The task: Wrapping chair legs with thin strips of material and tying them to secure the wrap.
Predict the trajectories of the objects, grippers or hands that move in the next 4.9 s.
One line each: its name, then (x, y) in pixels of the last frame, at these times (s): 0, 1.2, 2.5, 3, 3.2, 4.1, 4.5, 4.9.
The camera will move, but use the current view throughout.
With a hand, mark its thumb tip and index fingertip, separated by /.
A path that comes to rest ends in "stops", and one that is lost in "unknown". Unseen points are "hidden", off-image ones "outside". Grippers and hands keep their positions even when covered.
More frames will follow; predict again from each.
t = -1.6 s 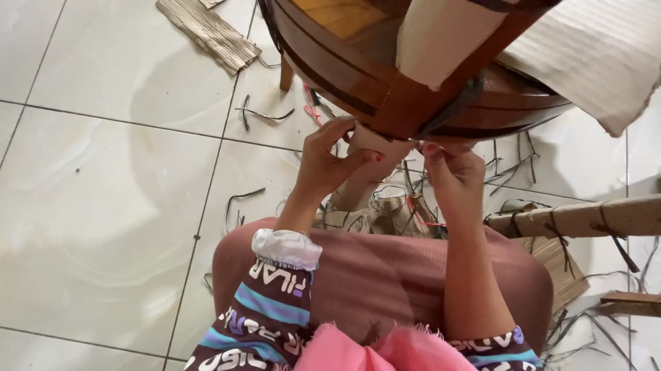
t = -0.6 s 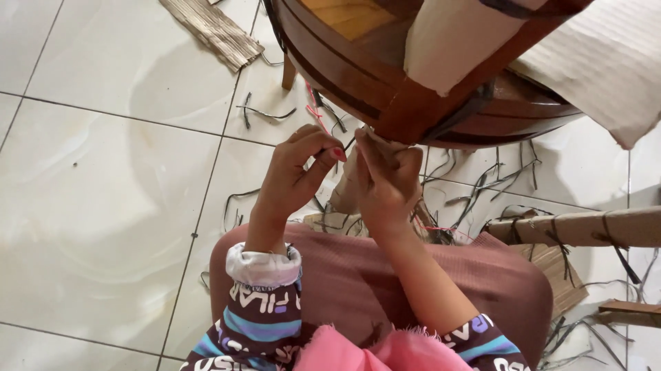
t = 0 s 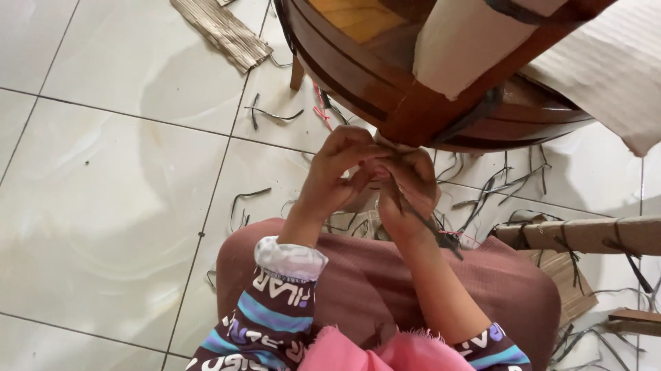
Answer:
black plastic tie strip: (405, 202) (412, 177) (402, 171) (409, 173) (401, 173) (389, 161) (388, 152) (396, 155)
left hand: (373, 155)/(384, 150) (410, 162)/(417, 166) (402, 171)/(409, 179) (397, 174)/(400, 179) (402, 171)/(405, 176) (373, 159)/(373, 158) (352, 144)/(357, 149) (358, 158)/(371, 160)
right hand: (381, 158)/(370, 155) (426, 179)/(423, 169) (408, 179)/(422, 174) (428, 178)/(432, 157) (431, 173)/(425, 161) (452, 188)/(445, 198) (451, 157)/(431, 167) (445, 161)/(424, 156)

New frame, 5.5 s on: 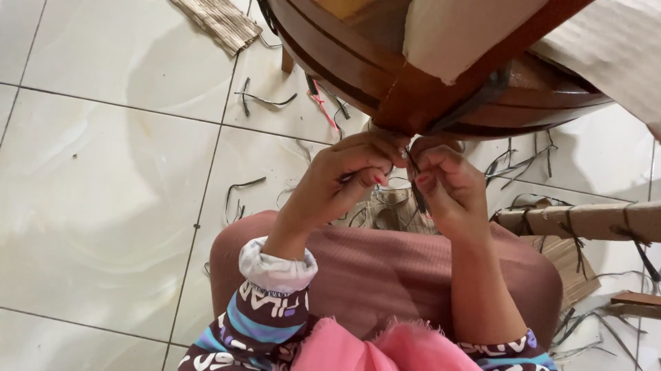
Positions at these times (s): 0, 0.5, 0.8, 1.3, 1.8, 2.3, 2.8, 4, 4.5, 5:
black plastic tie strip: (411, 165) (402, 149) (409, 160) (388, 170) (371, 153) (361, 145) (363, 143) (403, 134) stops
black plastic tie strip: hidden hidden hidden hidden hidden hidden hidden (411, 166) (426, 159) (410, 143)
left hand: (388, 171)/(388, 184) (382, 151)/(385, 155) (401, 186)/(400, 148) (387, 161)/(402, 157) (369, 143)/(381, 128) (367, 157)/(347, 125) (374, 161)/(372, 150) (379, 168)/(362, 138) (402, 165)/(383, 144) (374, 118)/(376, 101)
right hand: (417, 168)/(417, 174) (430, 157)/(428, 168) (422, 217)/(426, 223) (406, 162)/(415, 162) (394, 153)/(382, 160) (395, 161)/(393, 164) (384, 163)/(388, 161) (407, 182)/(409, 183) (435, 144)/(434, 143) (417, 144)/(417, 147)

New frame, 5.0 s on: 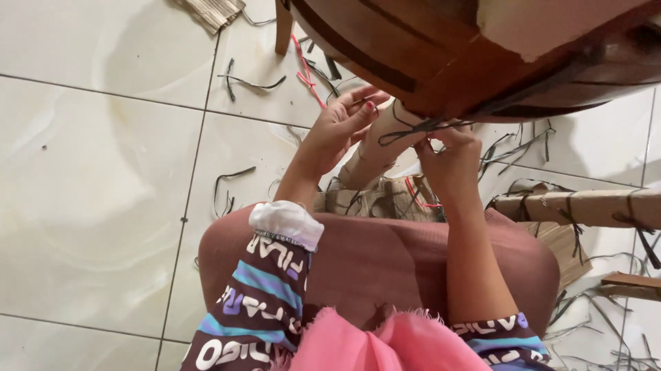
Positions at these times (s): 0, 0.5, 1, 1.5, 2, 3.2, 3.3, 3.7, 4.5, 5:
black plastic tie strip: (411, 132) (351, 134) (406, 175) (399, 174) (388, 171) (420, 157) (414, 150) (415, 154) (398, 153) (389, 155)
left hand: (373, 106)/(374, 86) (315, 136)/(322, 123) (400, 169)/(406, 169) (388, 174)/(399, 172) (387, 154)/(388, 149) (396, 175)/(408, 179) (391, 161)/(411, 162) (400, 162)/(410, 154) (393, 152)/(390, 143) (383, 147)/(386, 137)
right hand: (418, 133)/(418, 136) (417, 154)/(418, 153) (395, 189)/(394, 189) (402, 177)/(409, 169) (397, 175)/(389, 173) (427, 134)/(426, 133) (427, 139)/(427, 138) (410, 184)/(409, 178) (407, 160)/(408, 157) (390, 158)/(397, 158)

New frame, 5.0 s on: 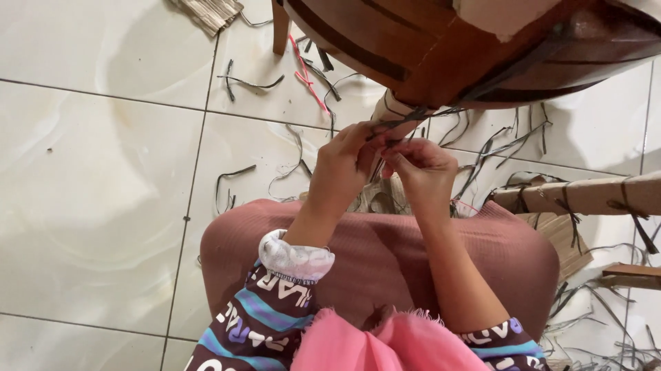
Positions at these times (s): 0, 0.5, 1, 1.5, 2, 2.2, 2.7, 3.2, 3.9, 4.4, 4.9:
black plastic tie strip: hidden hidden hidden hidden hidden hidden hidden hidden (365, 212) (360, 211) (415, 171)
left hand: (379, 139)/(381, 130) (385, 175)/(383, 130) (381, 156)/(359, 107) (376, 150)/(354, 101) (370, 213)/(357, 180) (399, 234)/(397, 208) (401, 230)/(397, 232) (403, 226)/(399, 228) (395, 249)/(389, 240) (392, 261)/(387, 247) (402, 238)/(397, 237)
right hand: (386, 151)/(393, 151) (390, 142)/(385, 151) (397, 151)/(398, 153) (407, 155)/(403, 149) (503, 206)/(502, 208) (484, 216)/(481, 212) (412, 200)/(416, 199) (435, 158)/(445, 168) (409, 184)/(418, 186) (389, 211)/(392, 210) (431, 164)/(430, 161)

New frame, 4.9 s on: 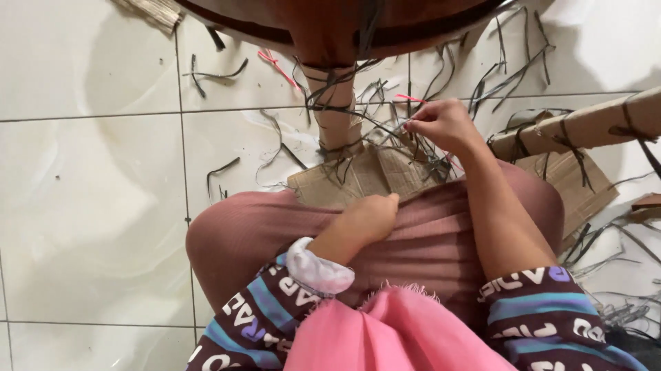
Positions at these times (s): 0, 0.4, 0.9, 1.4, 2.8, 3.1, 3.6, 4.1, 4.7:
black plastic tie strip: (395, 136) (405, 164) (401, 162) (364, 164) (388, 87) (385, 90) (323, 100) (331, 139) (351, 142)
left hand: (393, 208)/(390, 207) (377, 150)/(393, 153) (367, 142)/(380, 141) (345, 183)/(348, 196) (301, 104)/(293, 84) (300, 99)/(289, 60) (308, 102)/(311, 92) (303, 152)/(309, 154) (341, 147)/(344, 141)
right hand: (408, 126)/(408, 123) (407, 171)/(410, 164) (415, 159)/(422, 159) (368, 177)/(366, 145) (390, 91)/(388, 74) (387, 79)/(384, 78) (373, 99)/(368, 97) (358, 124)/(364, 126) (358, 149)/(355, 149)

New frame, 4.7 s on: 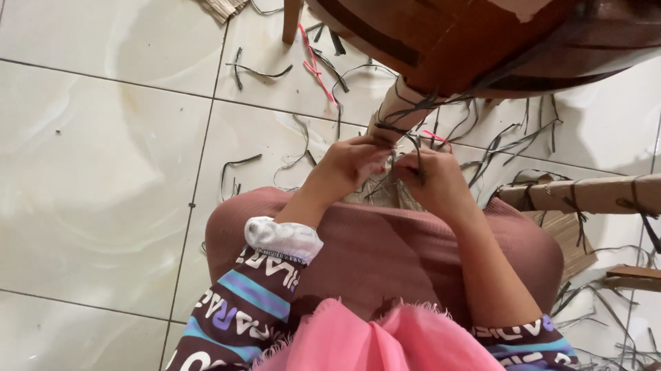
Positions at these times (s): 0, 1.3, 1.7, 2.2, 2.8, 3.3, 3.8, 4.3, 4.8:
black plastic tie strip: (390, 163) (368, 155) (366, 154) (375, 147) (397, 157) (398, 158) (392, 162) (389, 156) (383, 154)
left hand: (385, 166)/(390, 160) (357, 148)/(357, 158) (347, 141)/(359, 152) (337, 139)/(348, 151) (391, 153)/(393, 157) (394, 153)/(394, 151) (395, 158)/(390, 153) (391, 159)/(388, 152) (388, 162)/(386, 156)
right hand: (397, 171)/(395, 170) (376, 169)/(376, 167) (375, 174)/(378, 167) (397, 141)/(402, 141) (413, 163)/(414, 159) (409, 164)/(404, 173) (394, 175)/(392, 169) (390, 157)/(393, 148) (386, 157)/(392, 147)

